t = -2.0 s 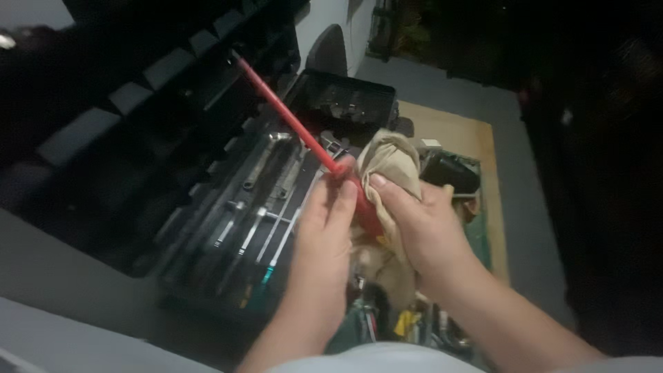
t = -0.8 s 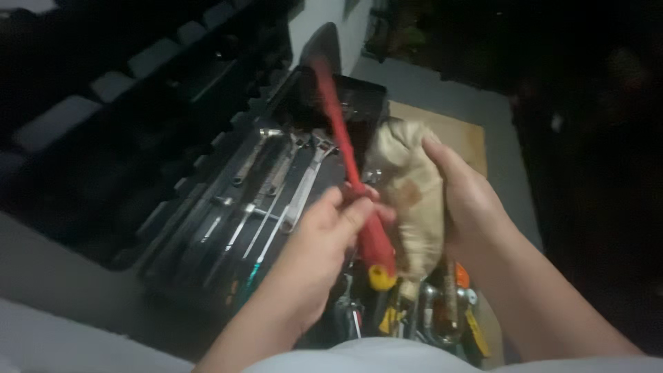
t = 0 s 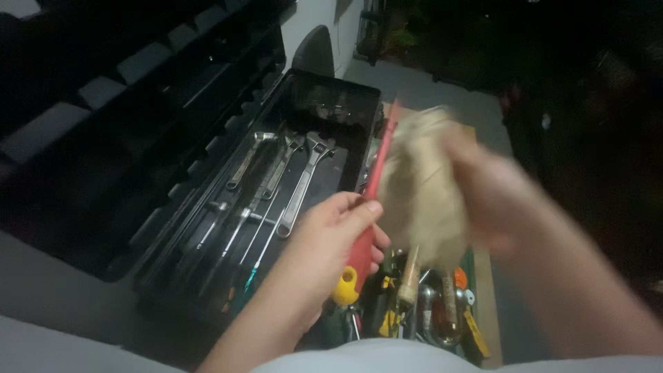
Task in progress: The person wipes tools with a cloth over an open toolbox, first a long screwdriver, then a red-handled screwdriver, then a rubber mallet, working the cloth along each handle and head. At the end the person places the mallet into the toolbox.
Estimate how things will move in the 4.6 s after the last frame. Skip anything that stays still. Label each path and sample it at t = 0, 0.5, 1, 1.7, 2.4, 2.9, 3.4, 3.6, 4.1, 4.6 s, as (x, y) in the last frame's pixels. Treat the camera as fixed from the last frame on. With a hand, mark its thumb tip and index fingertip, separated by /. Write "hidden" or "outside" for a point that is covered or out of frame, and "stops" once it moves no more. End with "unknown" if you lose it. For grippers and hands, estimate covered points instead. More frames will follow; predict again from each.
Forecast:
red screwdriver with yellow end cap: (370, 195) (374, 205) (339, 169) (379, 304) (367, 280) (377, 218) (419, 217) (386, 249) (433, 198) (435, 199)
beige wiping cloth: (427, 186) (470, 150) (370, 220) (391, 217) (391, 223) (425, 189) (439, 181) (414, 175) (439, 165) (444, 166)
left hand: (374, 210)/(385, 215) (373, 211)/(385, 220) (327, 179)/(353, 185) (383, 224)/(376, 223) (378, 225)/(363, 221) (388, 229)/(374, 232) (407, 218)/(416, 234) (396, 207)/(400, 212) (408, 213)/(444, 249) (415, 218)/(443, 253)
right hand: (448, 135)/(414, 154) (477, 110)/(450, 126) (365, 195)/(346, 194) (395, 172)/(375, 177) (390, 176)/(366, 189) (438, 140)/(406, 150) (434, 144)/(411, 162) (413, 147)/(399, 165) (477, 100)/(426, 117) (466, 115)/(429, 133)

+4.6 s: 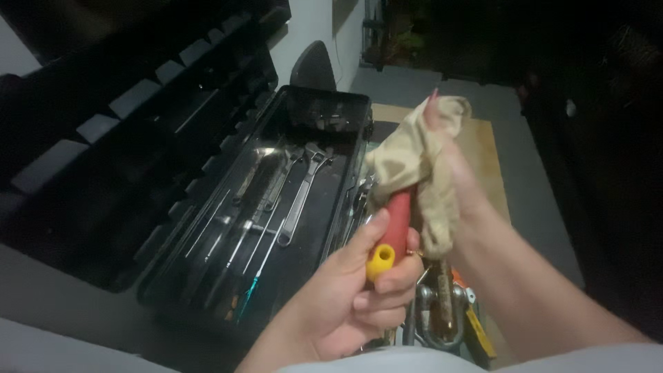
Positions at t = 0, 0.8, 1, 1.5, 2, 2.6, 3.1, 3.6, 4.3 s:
red screwdriver with yellow end cap: (401, 199) (352, 160) (320, 158) (296, 151) (267, 132) (291, 156) (402, 188) (355, 169) (349, 140)
beige wiping cloth: (423, 166) (380, 196) (372, 217) (345, 201) (386, 213) (379, 196) (407, 154) (394, 198) (372, 179)
left hand: (384, 218)/(411, 251) (335, 166)/(317, 142) (324, 155)/(353, 151) (308, 153)/(327, 151) (295, 131)/(304, 131) (308, 163)/(328, 172) (412, 205)/(420, 221) (357, 188)/(368, 202) (329, 162)/(342, 156)
right hand: (437, 114)/(406, 135) (357, 185)/(341, 195) (356, 190)/(337, 208) (359, 229)/(352, 185) (382, 171)/(358, 189) (367, 211)/(372, 169) (427, 130)/(413, 128) (401, 131)/(373, 160) (356, 182)/(351, 171)

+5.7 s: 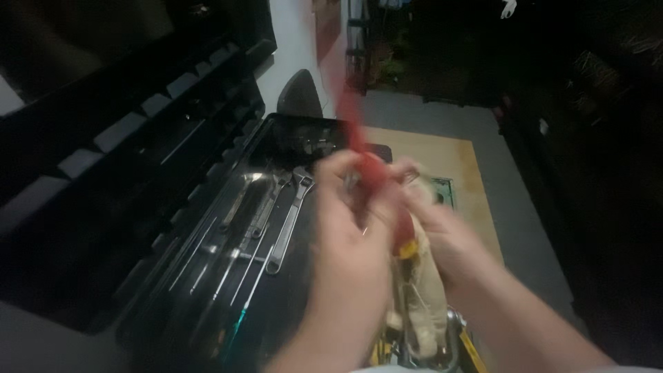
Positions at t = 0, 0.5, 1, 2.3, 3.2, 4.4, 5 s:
red screwdriver with yellow end cap: (363, 157) (346, 161) (334, 155) (260, 223) (257, 293) hidden (266, 301)
beige wiping cloth: (420, 285) (404, 280) (389, 190) (509, 115) (479, 193) (581, 249) (506, 322)
left hand: (391, 176)/(379, 155) (365, 177)/(353, 163) (343, 166)/(355, 156) (265, 239)/(262, 238) (255, 315)/(240, 302) (366, 184)/(362, 184) (384, 289)/(380, 282)
right hand: (398, 174)/(367, 199) (395, 191)/(361, 203) (363, 205)/(346, 182) (486, 106)/(469, 115) (504, 142)/(487, 140) (573, 221)/(608, 197) (493, 281)/(503, 278)

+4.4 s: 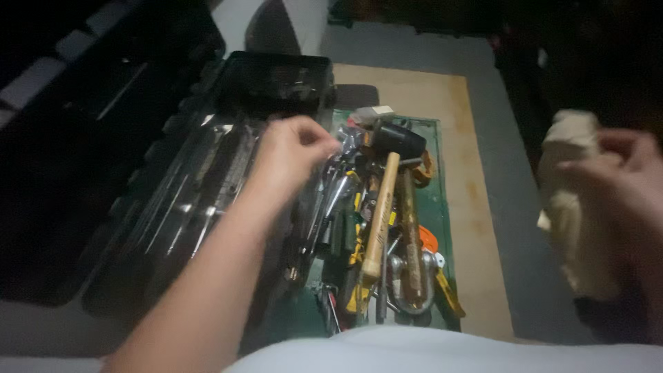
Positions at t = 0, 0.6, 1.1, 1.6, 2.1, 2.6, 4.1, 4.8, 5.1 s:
beige wiping cloth: (572, 202) (487, 279) (419, 283) (427, 281) (423, 281) (488, 120) (485, 151) (517, 161) (502, 228)
black rubber mallet with wooden handle: (391, 174) (391, 174) (391, 174) (391, 174) (391, 162) (364, 104) (374, 194) (407, 229) (441, 189)
left hand: (333, 143)/(330, 143) (362, 252)/(359, 245) (387, 256)/(367, 213) (390, 217)/(377, 183) (400, 201)/(382, 185) (339, 192)/(334, 138) (279, 274)/(304, 206) (302, 303)/(334, 244) (330, 300)/(357, 229)
right hand: (565, 171)/(607, 141) (476, 239)/(487, 234) (411, 256)/(426, 236) (419, 260)/(429, 237) (417, 259)/(427, 239) (499, 92)/(492, 64) (438, 87)/(418, 108) (483, 125)/(468, 124) (467, 114)/(455, 108)

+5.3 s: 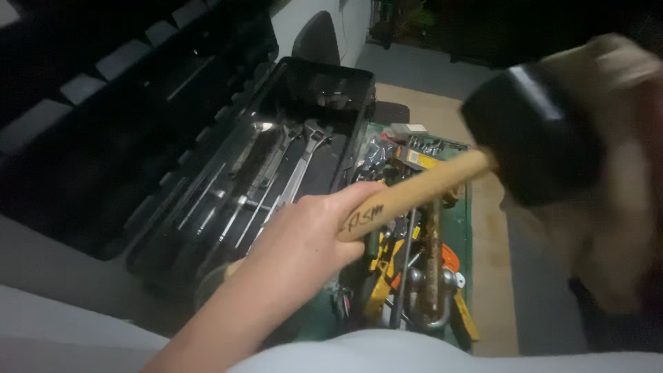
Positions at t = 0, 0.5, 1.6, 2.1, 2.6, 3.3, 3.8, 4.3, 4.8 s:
beige wiping cloth: (616, 155) (507, 196) (566, 177) (480, 191) (473, 186) (484, 275) (530, 241) (523, 216) (491, 251)
black rubber mallet with wooden handle: (456, 170) (447, 166) (430, 213) (412, 206) (412, 208) (416, 276) (441, 263) (437, 256) (437, 253)
left hand: (363, 248)/(386, 186) (368, 248)/(382, 183) (345, 275)/(366, 220) (333, 273)/(353, 227) (340, 275)/(356, 223) (341, 302)/(375, 274) (333, 279)/(365, 255) (333, 278)/(363, 248) (351, 265)/(389, 233)
right hand: (495, 130)/(505, 113) (562, 122)/(531, 125) (500, 113)/(486, 105) (508, 111)/(510, 108) (469, 155)/(472, 129) (428, 257)/(438, 241) (478, 233)/(456, 217) (496, 251)/(455, 212) (477, 243)/(457, 228)

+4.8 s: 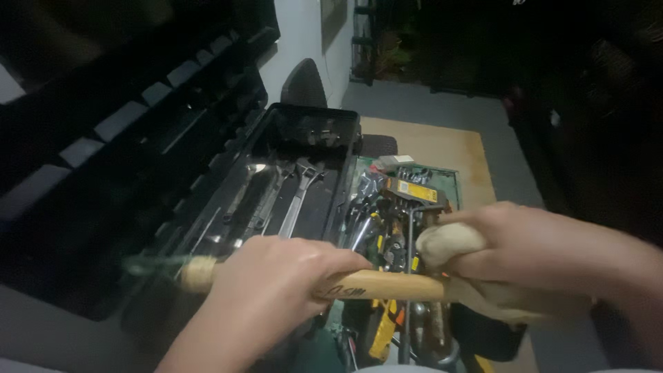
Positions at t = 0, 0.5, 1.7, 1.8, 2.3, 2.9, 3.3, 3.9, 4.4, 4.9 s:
beige wiping cloth: (477, 280) (526, 240) (463, 149) (454, 145) (493, 169) (486, 199) (459, 169) (447, 180) (444, 167) (483, 194)
black rubber mallet with wooden handle: (420, 288) (462, 198) (390, 179) (394, 180) (399, 175) (390, 191) (394, 185) (390, 199) (385, 192) (396, 192)
left hand: (340, 306)/(374, 271) (375, 295)/(387, 248) (348, 278)/(342, 232) (349, 281)/(344, 237) (343, 278)/(343, 233) (329, 288)/(328, 243) (332, 287)/(334, 243) (336, 294)/(340, 251) stops
right hand: (461, 273)/(442, 258) (478, 150)/(489, 123) (448, 155)/(475, 122) (438, 169)/(470, 127) (487, 147)/(490, 117) (484, 139)/(466, 142) (448, 166)/(464, 128) (426, 217)/(434, 169) (424, 219)/(427, 158) (494, 153)/(478, 139)

